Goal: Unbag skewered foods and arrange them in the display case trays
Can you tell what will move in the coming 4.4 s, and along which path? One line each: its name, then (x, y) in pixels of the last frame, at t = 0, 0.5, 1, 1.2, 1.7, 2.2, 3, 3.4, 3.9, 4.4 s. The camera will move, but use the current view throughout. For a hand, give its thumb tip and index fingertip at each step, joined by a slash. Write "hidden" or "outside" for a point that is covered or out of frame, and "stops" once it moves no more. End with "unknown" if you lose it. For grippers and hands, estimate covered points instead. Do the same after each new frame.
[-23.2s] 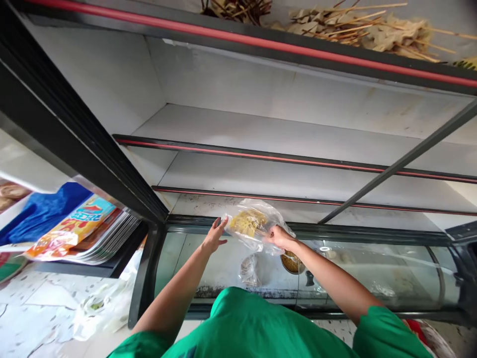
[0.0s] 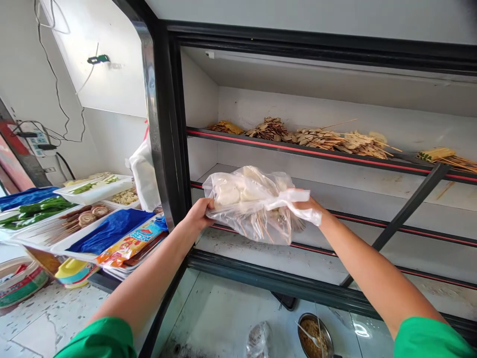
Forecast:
white plastic bag of pale skewers: (252, 204) (266, 181) (264, 181) (265, 183) (272, 181) (272, 180) (271, 184) (268, 185) (267, 186) (264, 190)
left hand: (210, 213)/(206, 208) (237, 178)/(233, 175) unknown

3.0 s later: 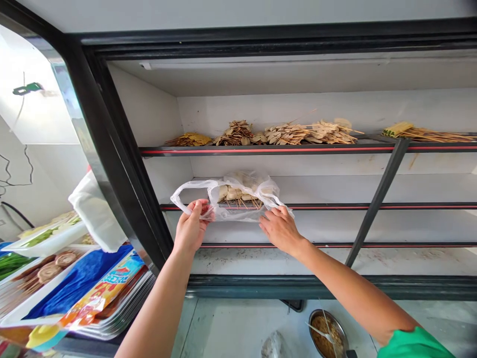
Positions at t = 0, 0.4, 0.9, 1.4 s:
left hand: (202, 199)/(206, 202) (188, 201)/(203, 205) (234, 223)/(230, 202) (227, 225)/(219, 194)
right hand: (261, 223)/(264, 224) (263, 224)/(264, 222) (258, 228)/(256, 230) (283, 196)/(292, 176)

